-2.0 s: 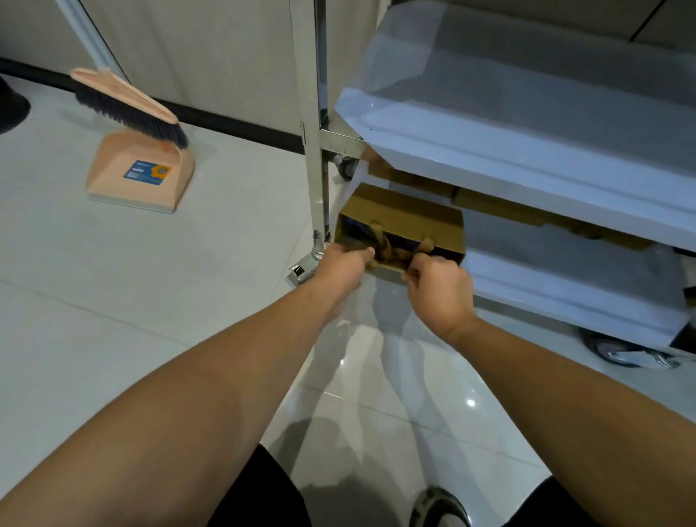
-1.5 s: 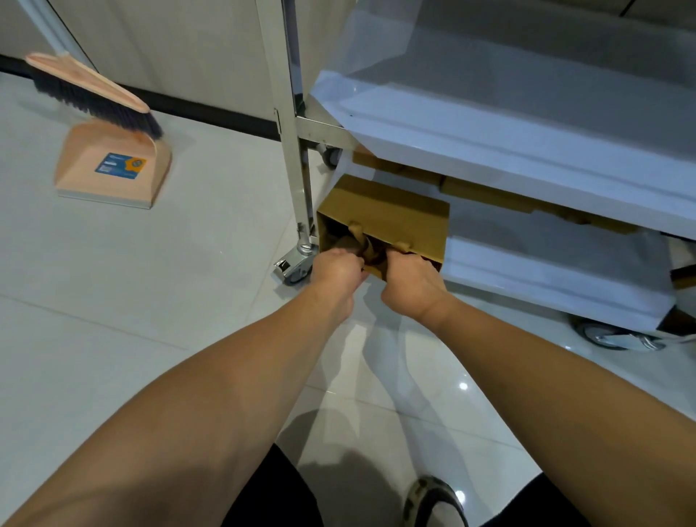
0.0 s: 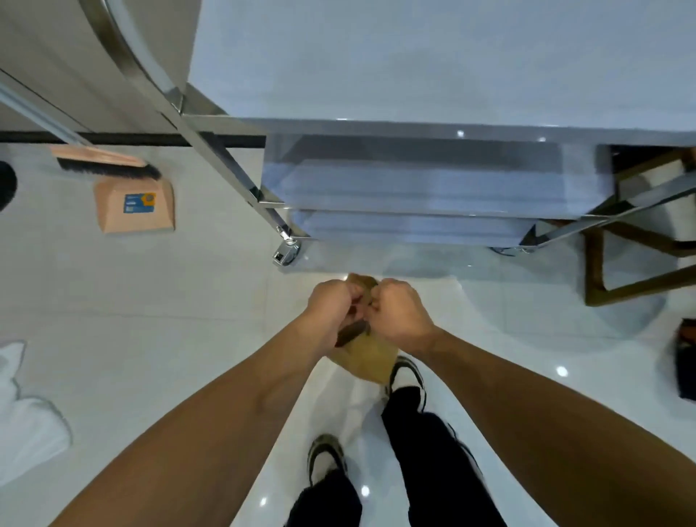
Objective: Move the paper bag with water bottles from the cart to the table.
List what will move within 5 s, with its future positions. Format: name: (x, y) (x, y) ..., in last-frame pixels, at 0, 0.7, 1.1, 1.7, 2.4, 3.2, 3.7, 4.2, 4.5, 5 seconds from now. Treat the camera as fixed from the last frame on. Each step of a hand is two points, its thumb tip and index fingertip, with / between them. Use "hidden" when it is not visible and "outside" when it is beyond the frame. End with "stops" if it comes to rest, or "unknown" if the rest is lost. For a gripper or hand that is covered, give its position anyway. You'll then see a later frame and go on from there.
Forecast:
brown paper bag with water bottle: (364, 342) outside hidden hidden hidden hidden hidden hidden hidden hidden
left hand: (357, 301)/(365, 300) outside/(613, 519) unknown

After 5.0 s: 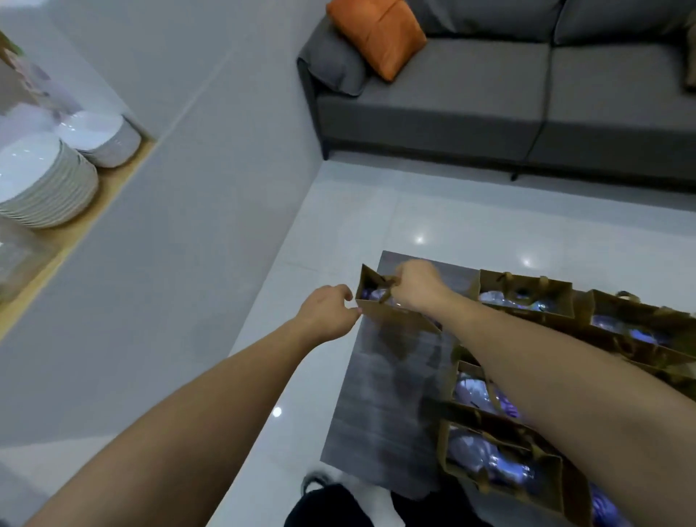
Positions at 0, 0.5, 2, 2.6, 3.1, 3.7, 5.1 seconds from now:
brown paper bag with water bottle: (394, 302) (408, 272) hidden hidden hidden hidden hidden
left hand: (360, 305)/(349, 293) (375, 268)/(372, 261) unknown
right hand: (383, 292)/(399, 293) (420, 271)/(427, 269) unknown

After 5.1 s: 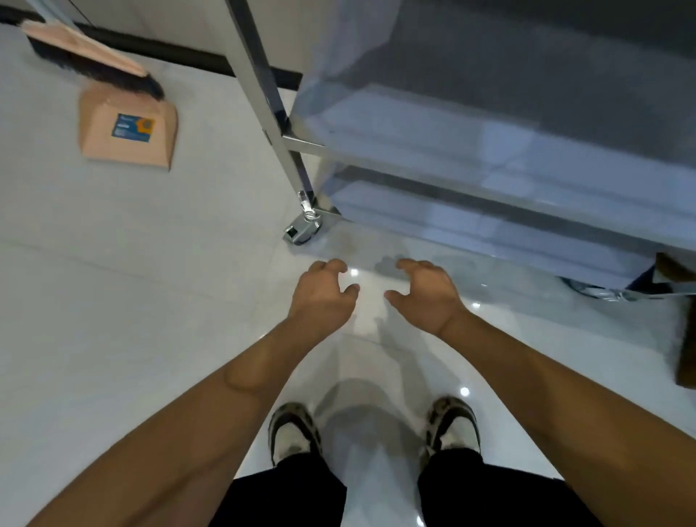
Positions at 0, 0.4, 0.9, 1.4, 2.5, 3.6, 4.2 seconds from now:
brown paper bag with water bottle: hidden (391, 158) (391, 158) (395, 130) (386, 177) (378, 244) hidden
left hand: (354, 283)/(344, 266) (376, 230)/(371, 218) (379, 201)/(374, 185) (359, 202)/(353, 182) (363, 182)/(370, 178) (363, 279)/(369, 284) unknown
right hand: (386, 292)/(397, 267) (392, 229)/(395, 208) (400, 204)/(406, 184) (375, 168)/(384, 118) (384, 217)/(389, 217) (413, 281)/(412, 284) unknown

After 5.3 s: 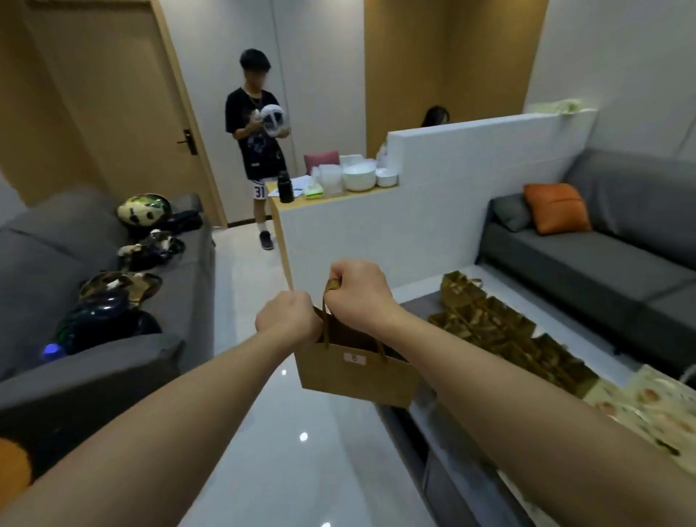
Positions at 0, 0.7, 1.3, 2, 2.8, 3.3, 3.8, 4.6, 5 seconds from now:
brown paper bag with water bottle: (355, 367) (418, 339) (400, 309) (422, 320) (440, 341) (440, 341) hidden hidden hidden
left hand: (307, 315)/(305, 318) (366, 262)/(368, 261) (369, 235)/(372, 234) (411, 251)/(412, 252) (433, 240)/(437, 244) (453, 243)/(465, 247) (315, 501)/outside outside outside
right hand: (342, 293)/(339, 296) (399, 252)/(395, 250) (389, 232)/(387, 230) (426, 261)/(424, 259) (443, 255)/(458, 254) (443, 267)/(468, 273) (291, 515)/outside outside outside

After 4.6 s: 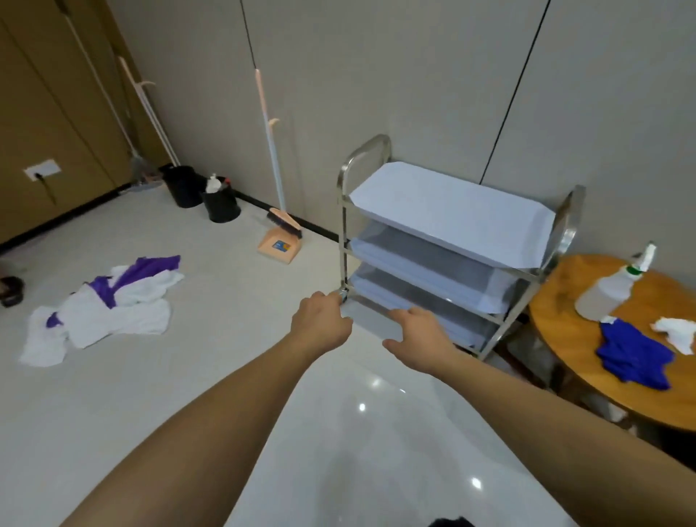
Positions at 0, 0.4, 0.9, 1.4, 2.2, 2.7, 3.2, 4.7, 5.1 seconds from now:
brown paper bag with water bottle: hidden hidden hidden hidden (421, 279) (418, 278) (415, 286) (402, 316) (514, 277)
left hand: (347, 314)/(339, 298) (408, 290)/(400, 279) (418, 278)/(409, 273) (391, 304)/(387, 299) (396, 293)/(395, 291) (399, 271)/(397, 269) (398, 278)/(398, 278) (397, 292)/(393, 293) (514, 253)/(507, 254)
right hand: (382, 338)/(392, 310) (437, 314)/(449, 299) (439, 291)/(448, 287) (406, 308)/(413, 304) (416, 296)/(422, 287) (422, 285)/(427, 278) (408, 302)/(409, 300) (422, 282)/(420, 285) (558, 260)/(550, 263)

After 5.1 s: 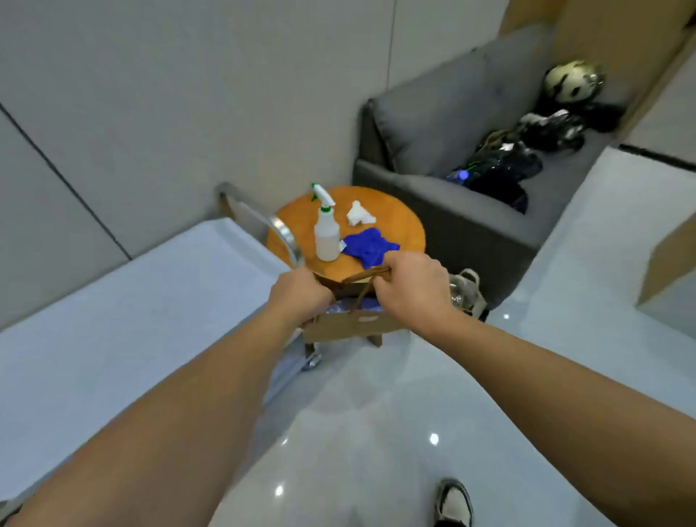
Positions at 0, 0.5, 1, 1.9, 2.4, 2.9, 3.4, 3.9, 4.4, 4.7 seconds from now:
brown paper bag with water bottle: (353, 313) outside outside outside outside outside outside outside hidden hidden
left hand: (328, 298)/(324, 305) outside outside outside outside outside outside outside outside (616, 441)/(599, 477)
right hand: (383, 272)/(391, 282) outside outside outside outside outside outside outside outside (559, 406)/(522, 424)

